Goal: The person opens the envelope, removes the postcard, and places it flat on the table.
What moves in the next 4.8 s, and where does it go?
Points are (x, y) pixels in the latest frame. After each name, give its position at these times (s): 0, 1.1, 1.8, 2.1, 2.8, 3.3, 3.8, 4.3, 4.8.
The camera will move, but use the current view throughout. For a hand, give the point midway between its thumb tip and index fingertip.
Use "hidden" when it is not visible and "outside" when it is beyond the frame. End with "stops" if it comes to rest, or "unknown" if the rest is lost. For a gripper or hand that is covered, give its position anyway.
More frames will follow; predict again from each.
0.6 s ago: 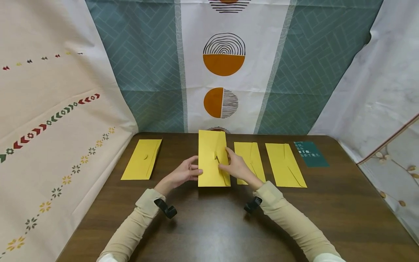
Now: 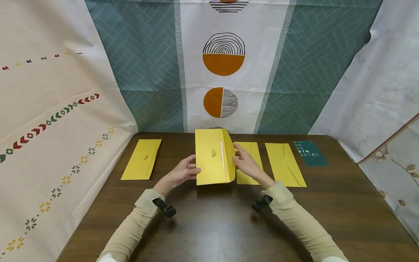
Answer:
yellow envelope: (213, 156) (214, 155) (217, 155) (216, 154) (213, 154) (210, 154) (204, 153) (201, 152) (196, 152)
white postcard with red characters: (223, 156) (223, 151) (228, 154) (229, 156) (229, 154) (231, 151) (238, 148) (243, 149) (252, 150)
left hand: (199, 163) (201, 163) (205, 163) (204, 163) (202, 163) (198, 162) (191, 160) (187, 159) (182, 158)
right hand: (230, 149) (224, 156) (226, 156) (230, 155) (232, 154) (238, 147) (248, 145) (254, 146) (262, 148)

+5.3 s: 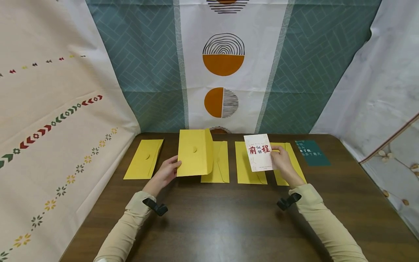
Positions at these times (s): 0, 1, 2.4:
yellow envelope: (194, 152) (187, 157) (182, 158)
white postcard with red characters: (259, 152) (269, 153) (298, 154)
left hand: (180, 158) (171, 161) (164, 163)
right hand: (270, 150) (281, 151) (308, 154)

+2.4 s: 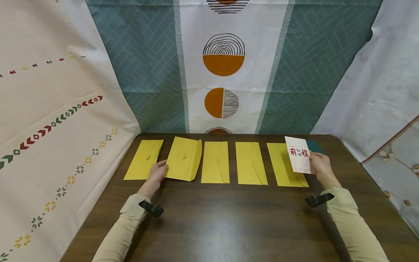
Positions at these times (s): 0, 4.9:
white postcard with red characters: (299, 154) (328, 184)
left hand: (164, 163) (205, 166)
right hand: (309, 155) (341, 173)

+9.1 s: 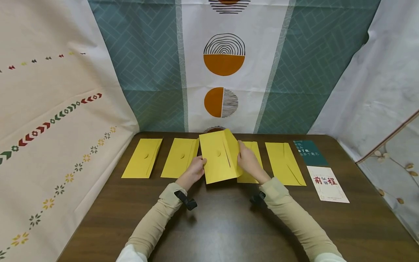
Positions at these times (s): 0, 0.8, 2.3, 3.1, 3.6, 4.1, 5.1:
teal postcard with white text: hidden hidden (237, 149) (238, 151) (241, 153) (245, 147) (254, 146)
right hand: (236, 146) (226, 158) (246, 149) (247, 150) (252, 150) (257, 147) (267, 146)

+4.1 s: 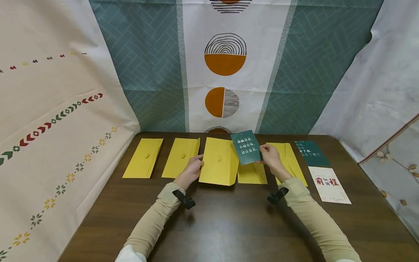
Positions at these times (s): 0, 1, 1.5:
teal postcard with white text: (246, 147) (255, 146) (265, 147)
right hand: (259, 147) (269, 147) (278, 148)

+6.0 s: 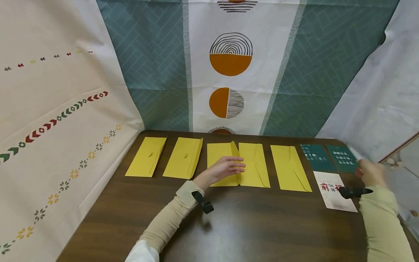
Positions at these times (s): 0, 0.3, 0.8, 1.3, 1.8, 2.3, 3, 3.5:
yellow envelope: (254, 164) (254, 164) (254, 164) (254, 164) (254, 164) (252, 165) (254, 161) (251, 154)
left hand: (240, 162) (242, 163) (249, 167) (248, 170) (248, 171) (245, 169) (251, 171) (244, 159)

